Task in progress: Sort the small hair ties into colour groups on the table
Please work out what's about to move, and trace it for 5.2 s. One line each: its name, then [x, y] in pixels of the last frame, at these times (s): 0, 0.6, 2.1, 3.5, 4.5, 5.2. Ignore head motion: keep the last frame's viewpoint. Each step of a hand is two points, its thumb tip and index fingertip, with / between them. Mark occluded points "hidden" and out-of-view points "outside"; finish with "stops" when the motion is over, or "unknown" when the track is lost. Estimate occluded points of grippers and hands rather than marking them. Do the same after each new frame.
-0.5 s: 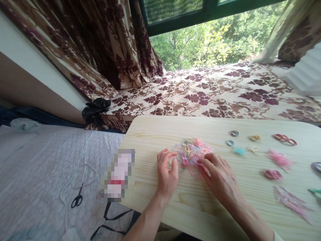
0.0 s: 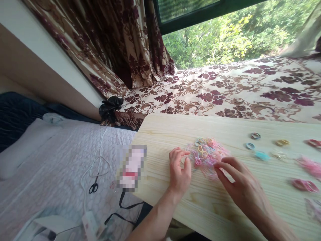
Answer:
pink hair tie: [216, 166] [249, 186] hidden hidden hidden hidden
right hand: [215, 168]/[212, 167] [249, 185]/[246, 190] [269, 174]/[265, 177] [227, 166]/[221, 162] [231, 167]/[221, 161] [232, 170]/[217, 164]

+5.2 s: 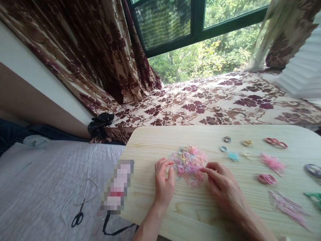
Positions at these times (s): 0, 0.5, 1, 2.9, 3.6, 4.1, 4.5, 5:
yellow hair tie: [185, 156] [185, 156] [185, 156] hidden [253, 138] [245, 142] stops
right hand: [210, 174]/[198, 169] [211, 171]/[200, 164] [199, 162]/[193, 158] unknown

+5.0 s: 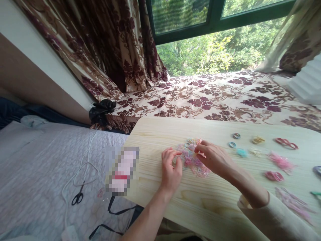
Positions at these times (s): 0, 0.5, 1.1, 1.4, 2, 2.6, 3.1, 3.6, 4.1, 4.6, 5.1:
yellow hair tie: [196, 151] [203, 156] [205, 155] [204, 153] [203, 152] [201, 154] stops
thin pink elastic band: hidden hidden hidden hidden hidden hidden hidden [209, 151] [211, 158] [221, 166] [218, 169]
right hand: [199, 153]/[195, 155] [205, 155]/[203, 159] [207, 155]/[206, 159] [207, 157]/[203, 157] [207, 152]/[202, 154] [209, 154]/[203, 154] [208, 150]/[205, 153] [211, 151]/[209, 155] [214, 157]/[211, 162] [227, 167]/[220, 169] [224, 173]/[217, 172]

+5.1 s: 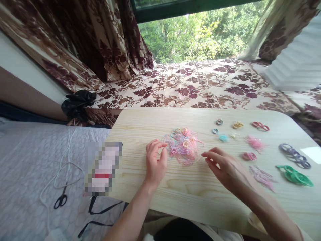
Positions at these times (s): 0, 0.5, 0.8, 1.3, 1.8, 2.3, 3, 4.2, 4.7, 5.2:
thin pink elastic band: [202, 155] [205, 157] [204, 154] [211, 152] [206, 151] [206, 152] [257, 134] hidden hidden hidden
right hand: [208, 158]/[201, 158] [208, 157]/[207, 163] [210, 157]/[206, 161] [217, 152]/[212, 156] [212, 151]/[209, 154] [212, 152]/[209, 156] [260, 136]/[256, 136] [218, 160]/[212, 162] [203, 155]/[200, 159] [186, 146]/[184, 145]

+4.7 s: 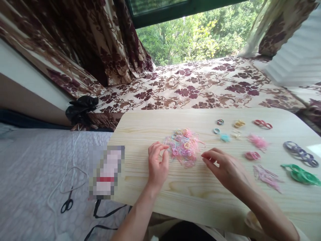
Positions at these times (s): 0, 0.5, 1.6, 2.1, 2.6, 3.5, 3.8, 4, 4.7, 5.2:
yellow hair tie: [187, 145] [187, 144] [256, 121] [244, 121] stops
left hand: [165, 150]/[169, 149] [164, 150]/[169, 149] [165, 151]/[169, 149] [165, 150]/[169, 149] [165, 150]/[169, 149] [164, 148]/[168, 146] [163, 146]/[167, 144] [158, 144]/[164, 142] [148, 147]/[155, 140] [152, 146]/[158, 141]
right hand: [205, 156]/[202, 160] [187, 147]/[185, 147] [259, 120]/[257, 121] [248, 119]/[244, 121] [252, 136]/[250, 135] [213, 158]/[208, 154] [212, 157]/[208, 153] [207, 165]/[200, 158] [184, 170]/[173, 166] [190, 179]/[182, 173]

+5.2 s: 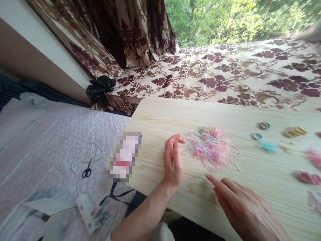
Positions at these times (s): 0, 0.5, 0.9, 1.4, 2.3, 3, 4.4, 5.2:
thin pink elastic band: hidden [205, 172] [205, 172] [256, 169] [299, 157] hidden hidden hidden
right hand: [219, 189]/[207, 178] [210, 176]/[206, 177] [208, 173]/[209, 181] [259, 170]/[256, 174] [306, 161]/[293, 161] [239, 174]/[231, 172] [227, 145]/[223, 148] [228, 144]/[223, 147]

